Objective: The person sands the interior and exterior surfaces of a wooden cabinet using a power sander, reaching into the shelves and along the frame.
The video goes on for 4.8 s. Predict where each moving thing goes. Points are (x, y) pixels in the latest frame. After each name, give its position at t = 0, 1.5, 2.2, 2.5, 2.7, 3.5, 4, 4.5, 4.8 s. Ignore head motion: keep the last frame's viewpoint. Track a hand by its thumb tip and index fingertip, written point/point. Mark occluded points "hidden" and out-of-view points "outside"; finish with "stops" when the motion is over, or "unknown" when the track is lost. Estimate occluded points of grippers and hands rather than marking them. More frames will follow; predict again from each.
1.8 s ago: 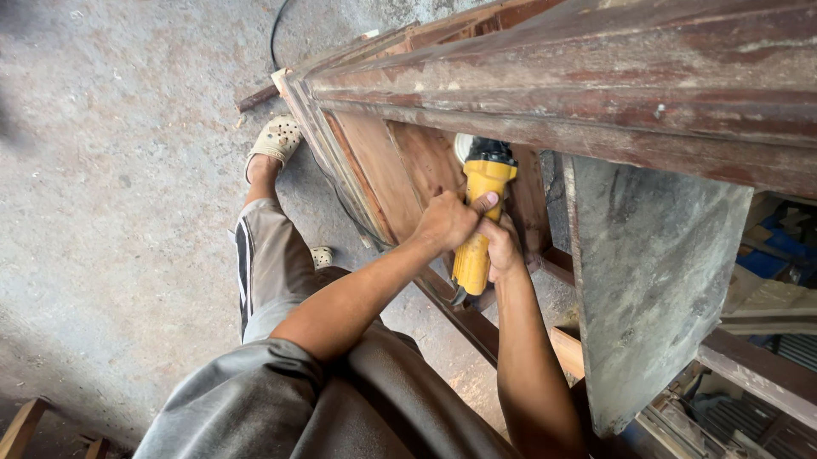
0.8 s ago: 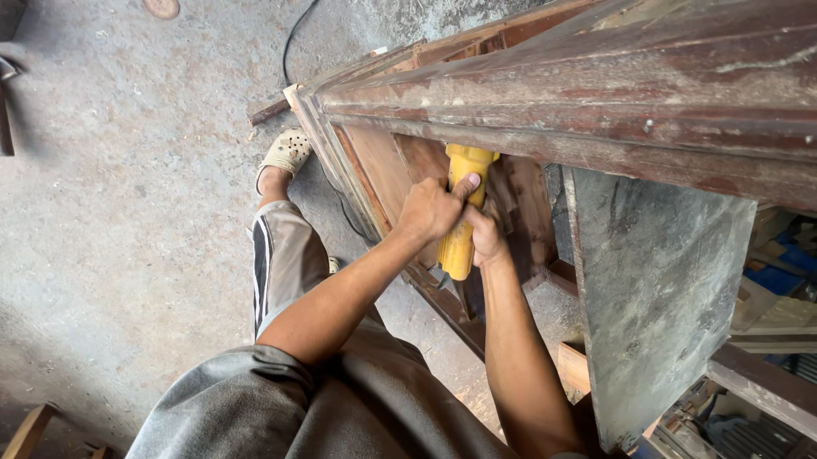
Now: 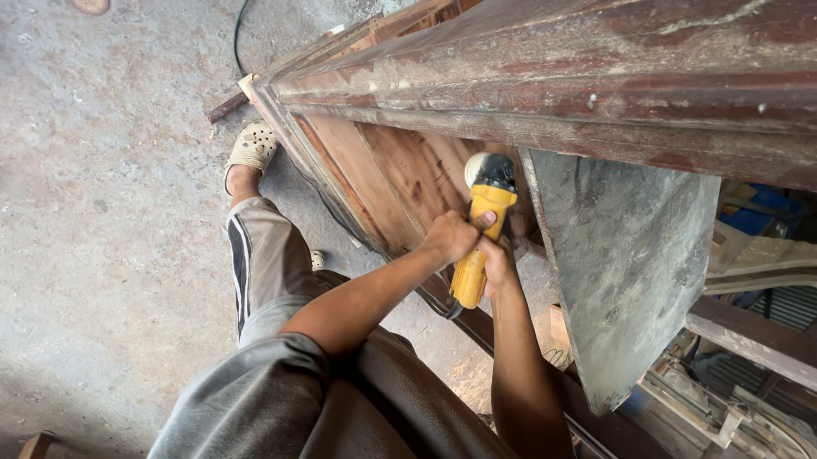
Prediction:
yellow corded power sander: (483, 224) (491, 220) (464, 205) (488, 213) (482, 216) (484, 216) (440, 194) (480, 217) (477, 234)
left hand: (495, 212)/(469, 236) (507, 204)/(477, 221) (477, 174)/(449, 200) (505, 194)/(476, 215) (495, 199)/(464, 214) (501, 196)/(471, 215) (456, 166)/(426, 195) (496, 194)/(466, 215) (496, 224)/(464, 235)
right hand: (477, 235)/(471, 228) (491, 221)/(475, 212) (463, 199)/(452, 190) (486, 211)/(473, 204) (484, 217)/(468, 203) (485, 214)/(468, 206) (452, 187)/(431, 178) (482, 213)/(465, 208) (481, 239)/(461, 229)

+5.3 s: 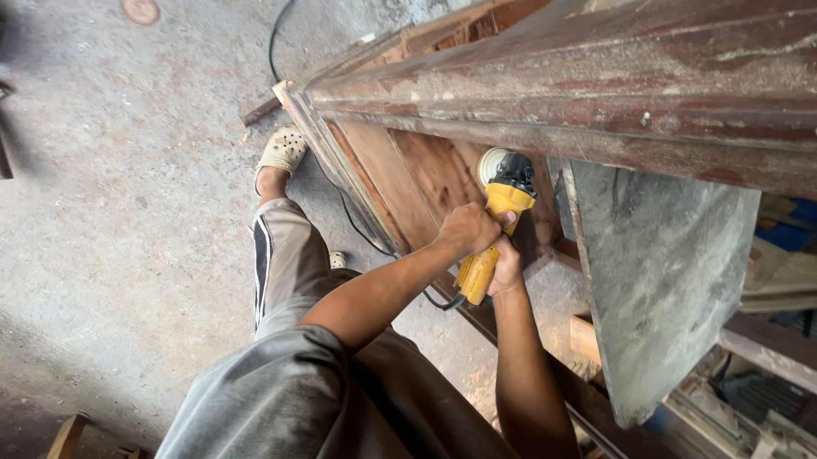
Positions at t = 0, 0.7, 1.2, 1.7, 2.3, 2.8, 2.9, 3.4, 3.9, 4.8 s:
yellow corded power sander: (494, 226) (470, 192) (501, 201) (495, 212) (503, 205) (502, 205) (482, 199) (504, 203) (504, 209) (505, 224)
left hand: (514, 216)/(480, 233) (485, 162)/(455, 188) (519, 171)/(489, 199) (510, 196)/(480, 214) (510, 174)/(498, 185) (515, 189)/(488, 204) (497, 160)/(474, 174) (518, 157)/(513, 152) (515, 196)/(495, 205) (526, 206)/(497, 214)
right hand: (497, 231)/(475, 225) (477, 181)/(457, 175) (503, 192)/(487, 190) (502, 210)/(481, 200) (509, 182)/(492, 175) (511, 200)/(490, 192) (500, 174)/(476, 167) (514, 169)/(491, 168) (517, 203)/(496, 192) (516, 219)/(494, 206)

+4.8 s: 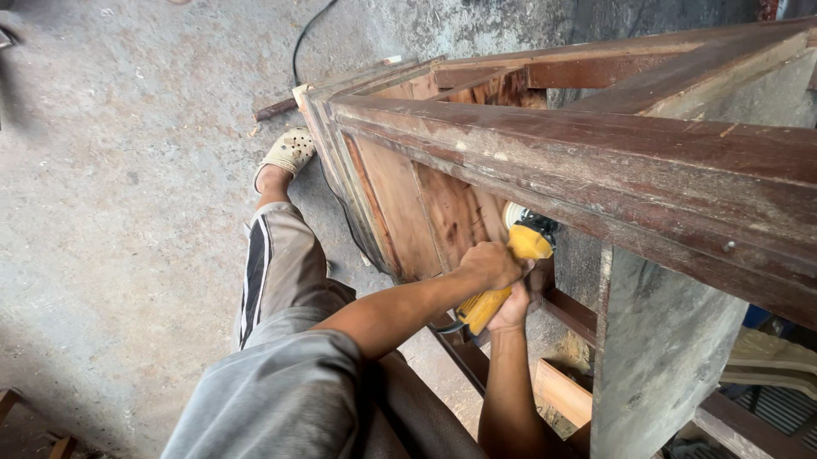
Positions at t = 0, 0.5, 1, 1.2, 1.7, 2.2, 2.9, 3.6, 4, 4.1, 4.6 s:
yellow corded power sander: (509, 268) (471, 232) (488, 239) (498, 246) (496, 264) (477, 243) (496, 258) (491, 287) (462, 270) (475, 284) (443, 322)
left hand: (535, 255)/(504, 256) (501, 196)/(460, 219) (515, 212)/(475, 231) (526, 222)/(486, 240) (520, 253)/(480, 260) (507, 211)/(485, 214) (516, 239)/(481, 246) (511, 283)/(476, 284) (483, 275)/(448, 283) (496, 288)/(469, 290) (463, 328)/(435, 325)
right hand: (520, 265)/(500, 247) (481, 216)/(462, 204) (497, 229)/(480, 218) (505, 239)/(486, 229) (501, 264)/(481, 248) (486, 222)/(469, 209) (505, 251)/(483, 237) (493, 288)/(470, 276) (459, 279)/(445, 275) (465, 288)/(450, 286) (436, 334)/(430, 320)

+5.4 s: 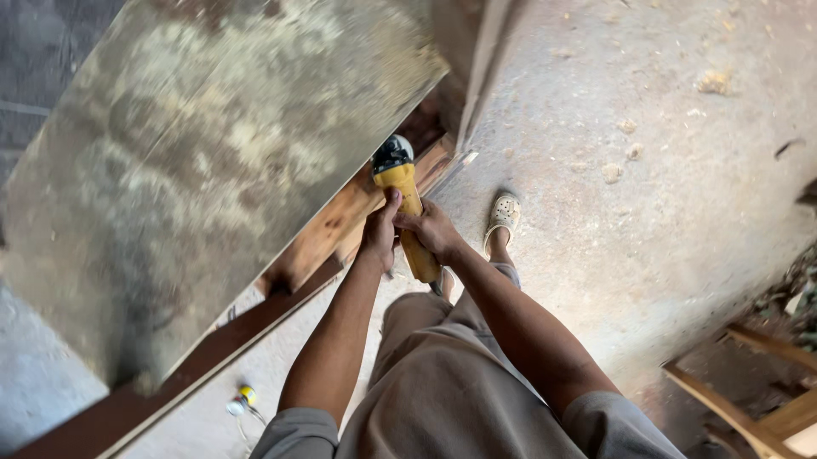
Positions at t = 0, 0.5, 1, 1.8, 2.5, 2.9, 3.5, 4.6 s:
yellow corded power sander: (406, 207) (419, 182) (408, 199) (364, 245) (416, 203) (382, 230) (373, 218) (392, 179)
left hand: (394, 191)/(407, 200) (410, 170)/(415, 173) (402, 183)/(408, 189) (353, 235)/(364, 237) (410, 189)/(417, 194) (376, 218)/(384, 221) (357, 210)/(370, 211) (390, 163)/(394, 174)
right hand: (396, 218)/(399, 209) (409, 196)/(412, 189) (403, 208)/(398, 202) (359, 259)/(367, 249) (411, 211)/(407, 205) (379, 242)/(377, 237) (369, 229)/(380, 224) (386, 186)/(386, 178)

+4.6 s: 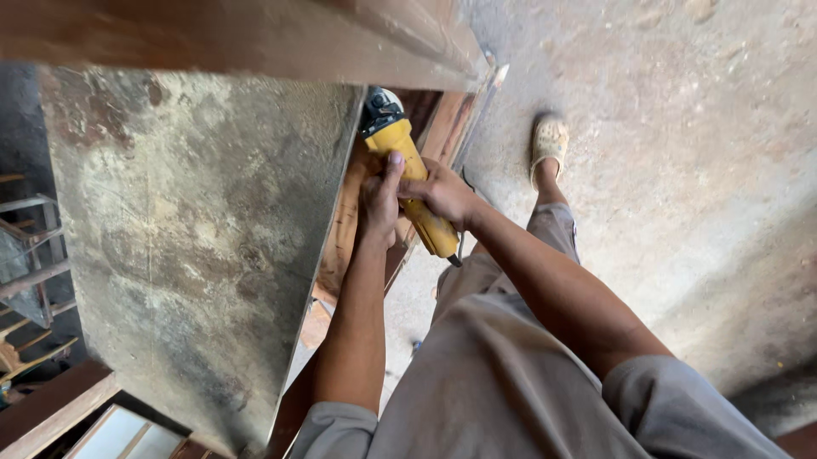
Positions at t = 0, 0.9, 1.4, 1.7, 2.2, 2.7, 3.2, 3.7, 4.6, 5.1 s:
yellow corded power sander: (405, 172) (382, 191) (399, 177) (368, 218) (357, 230) (387, 174) (366, 239) (410, 241) (794, 269) (697, 325)
left hand: (394, 157)/(407, 160) (359, 187)/(377, 180) (360, 140)/(364, 145) (331, 200)/(342, 197) (324, 216)/(336, 208) (341, 137)/(340, 135) (327, 226)/(338, 219) (479, 346)/(459, 313) (561, 405)/(543, 382) (531, 428)/(515, 403)
right hand: (398, 187)/(397, 173) (373, 212)/(385, 192) (368, 163)/(370, 150) (340, 214)/(342, 204) (338, 236)/(348, 194) (361, 135)/(359, 127) (340, 241)/(339, 235) (408, 264)/(409, 250) (803, 257)/(752, 242) (705, 329)/(672, 309)

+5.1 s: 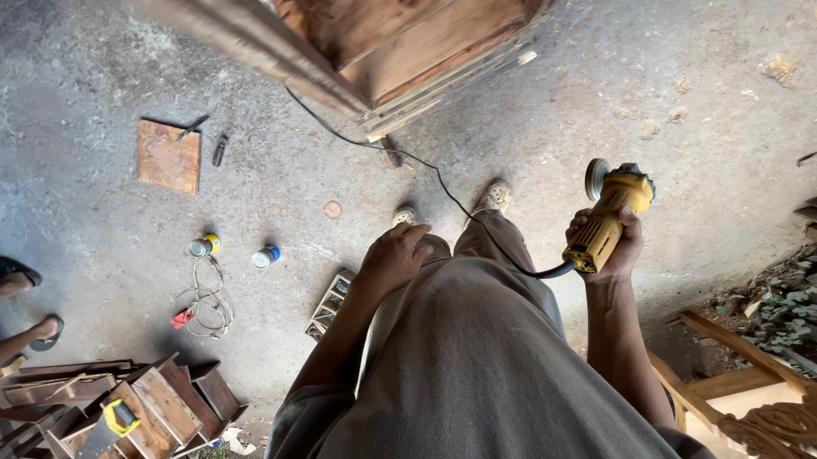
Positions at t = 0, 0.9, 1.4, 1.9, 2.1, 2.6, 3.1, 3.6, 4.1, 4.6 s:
yellow corded power sander: (611, 214) (586, 310) (663, 344) (664, 315) (656, 309) (569, 227) (562, 214) (581, 139) outside outside
left hand: (430, 249)/(426, 227) (402, 248)/(412, 228) (563, 380)/(571, 323) (615, 387)/(635, 343) (607, 383)/(623, 339) (527, 311)/(549, 266) (505, 283)/(536, 238) (531, 250)/(545, 197) (534, 159)/(539, 72) (563, 64)/outside
right hand: (622, 210)/(596, 204) (580, 312)/(566, 295) (604, 352)/(606, 318) (617, 357)/(612, 300) (605, 351)/(600, 293) (518, 284)/(527, 206) (502, 260)/(529, 189) (515, 216)/(516, 152) (512, 25)/outside outside

